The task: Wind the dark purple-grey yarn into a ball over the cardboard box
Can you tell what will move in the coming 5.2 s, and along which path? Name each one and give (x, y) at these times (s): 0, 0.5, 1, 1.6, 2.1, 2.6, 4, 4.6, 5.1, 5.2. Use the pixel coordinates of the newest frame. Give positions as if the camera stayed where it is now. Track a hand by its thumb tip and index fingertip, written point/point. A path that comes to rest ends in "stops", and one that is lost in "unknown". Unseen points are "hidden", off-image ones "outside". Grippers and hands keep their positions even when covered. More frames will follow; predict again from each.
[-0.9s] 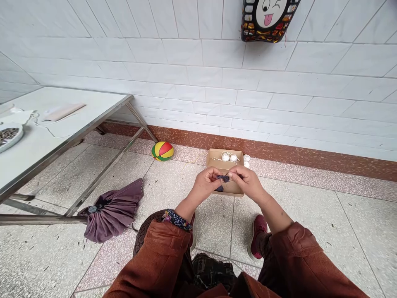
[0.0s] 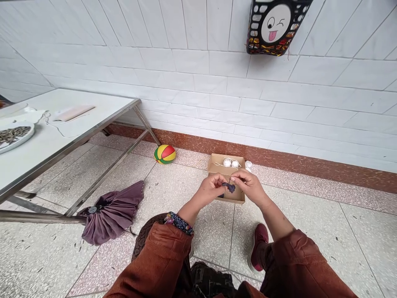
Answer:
small dark purple-grey yarn bundle: (230, 187) (220, 174) (231, 185) (217, 170) (230, 180) (227, 181) (227, 178) (216, 168) (219, 172) (219, 172)
left hand: (230, 189)/(226, 185) (219, 176)/(216, 174) (228, 186)/(224, 182) (217, 175)/(213, 173) (228, 183)/(223, 180) (226, 184)/(222, 182) (226, 182)/(223, 179) (215, 173)/(211, 170) (219, 177)/(213, 173) (218, 177)/(212, 173)
right hand: (232, 177)/(231, 182) (219, 191)/(218, 196) (230, 173)/(230, 179) (222, 189)/(218, 191) (224, 181)/(225, 187) (230, 179)/(229, 184) (227, 182)/(224, 185) (224, 188)/(222, 188) (228, 186)/(223, 187) (227, 186)/(223, 188)

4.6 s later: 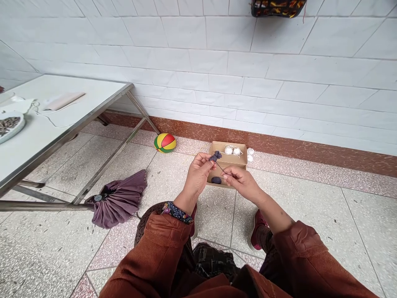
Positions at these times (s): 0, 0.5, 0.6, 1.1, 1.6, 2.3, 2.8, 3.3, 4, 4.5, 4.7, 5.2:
small dark purple-grey yarn bundle: (215, 156) (218, 160) (218, 160) (231, 174) (221, 163) (217, 161) (230, 177) (220, 161) (229, 171) (226, 166) (219, 163) (233, 177)
left hand: (214, 161)/(210, 158) (218, 166)/(212, 162) (217, 165)/(211, 161) (228, 178)/(224, 173) (220, 169)/(216, 164) (216, 164)/(212, 161) (227, 178)/(225, 173) (217, 164)/(214, 161) (230, 173)/(226, 169) (224, 168)/(220, 165) (218, 164)/(215, 162) (229, 178)/(226, 175)
right hand: (223, 176)/(222, 177) (228, 175)/(223, 176) (227, 175)/(222, 177) (233, 165)/(230, 168) (226, 179)/(223, 181) (225, 181)/(223, 183) (230, 164)/(226, 168) (221, 177)/(218, 177) (231, 163)/(230, 167) (224, 171)/(222, 176) (219, 183)/(220, 186) (231, 165)/(229, 169)

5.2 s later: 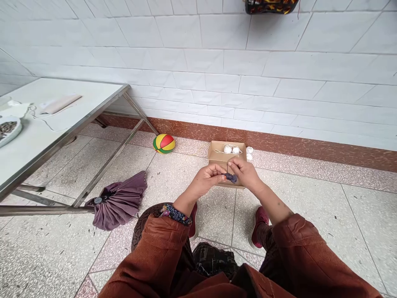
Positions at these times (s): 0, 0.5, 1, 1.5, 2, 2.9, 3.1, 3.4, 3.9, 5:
small dark purple-grey yarn bundle: (231, 177) (220, 171) (218, 164) (225, 171) (219, 167) (225, 169) (223, 167) (217, 162) (221, 174) (220, 166)
left hand: (227, 178)/(224, 175) (217, 172)/(217, 171) (215, 166)/(212, 165) (223, 173)/(224, 162) (220, 170)/(222, 164) (223, 172)/(224, 167) (222, 170)/(220, 166) (216, 166)/(212, 163) (225, 176)/(216, 167) (220, 171)/(212, 161)
right hand: (229, 165)/(227, 169) (225, 171)/(223, 174) (220, 176)/(218, 180) (227, 166)/(224, 170) (222, 175)/(219, 176) (227, 169)/(224, 171) (225, 170)/(223, 171) (222, 176)/(220, 179) (223, 170)/(221, 172) (222, 171)/(222, 176)

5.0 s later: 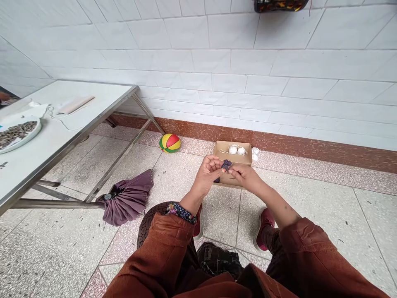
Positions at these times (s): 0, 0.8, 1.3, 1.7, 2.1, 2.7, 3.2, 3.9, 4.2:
small dark purple-grey yarn bundle: (226, 166) (223, 163) (233, 175) (221, 165) (229, 169) (229, 173) (215, 168) (213, 172) (219, 182)
left hand: (227, 171)/(219, 161) (225, 168)/(216, 159) (231, 180)/(227, 165) (222, 169)/(214, 160) (227, 175)/(221, 163) (225, 176)/(221, 165) (215, 173)/(213, 161) (209, 173)/(201, 164) (218, 184)/(212, 170)
right hand: (228, 170)/(228, 176) (225, 175)/(224, 179) (234, 164)/(232, 167) (222, 180)/(220, 183) (231, 166)/(229, 170) (229, 163)/(228, 168) (219, 173)/(217, 175) (215, 186)/(212, 188) (218, 169)/(216, 173)

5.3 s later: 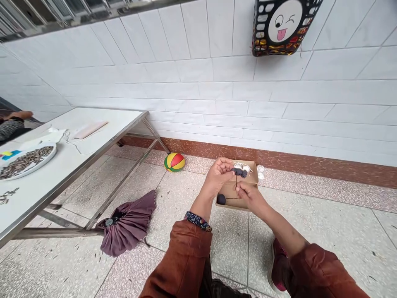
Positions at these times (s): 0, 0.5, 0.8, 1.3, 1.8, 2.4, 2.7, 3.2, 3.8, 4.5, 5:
small dark purple-grey yarn bundle: (239, 172) (260, 184) (255, 170) (260, 171) (266, 180) (263, 182) (254, 169) (254, 171) (244, 168) (253, 177) (250, 175)
left hand: (236, 175)/(230, 165) (256, 183)/(252, 173) (251, 174)/(249, 166) (260, 175)/(257, 165) (265, 184)/(262, 167) (261, 184)/(257, 166) (255, 175)/(251, 164) (257, 176)/(254, 170) (245, 172)/(242, 169) (255, 181)/(255, 173) (251, 179)/(250, 173)
right hand: (236, 189)/(235, 194) (259, 175)/(256, 179) (253, 188)/(252, 191) (257, 186)/(255, 191) (264, 171)/(262, 176) (263, 171)/(260, 174) (256, 177)/(254, 177) (255, 174)/(253, 180) (256, 180)/(253, 184) (253, 180)/(252, 186) (250, 184)/(248, 189)

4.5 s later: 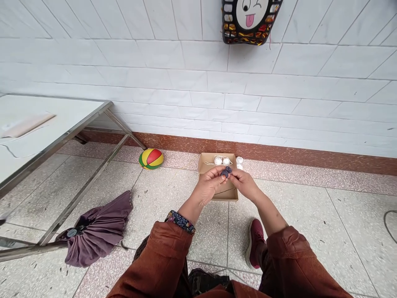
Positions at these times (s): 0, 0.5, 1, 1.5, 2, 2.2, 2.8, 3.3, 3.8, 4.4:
small dark purple-grey yarn bundle: (226, 172) (224, 170) (219, 171) (218, 168) (229, 184) (227, 176) (224, 181) (217, 173) (226, 183) (222, 182)
left hand: (227, 177)/(228, 169) (224, 175)/(224, 169) (221, 177)/(218, 172) (219, 174)/(215, 168) (228, 187)/(227, 181) (226, 181)/(223, 174) (226, 185)/(222, 180) (217, 175)/(214, 171) (227, 186)/(223, 180) (224, 185)/(220, 180)
right hand: (227, 175)/(226, 181) (224, 179)/(223, 183) (225, 179)/(222, 181) (219, 183)/(218, 187) (232, 169)/(231, 173) (228, 173)/(226, 176) (228, 173)/(226, 177) (217, 186)/(217, 189) (227, 174)/(226, 178) (225, 178)/(223, 181)

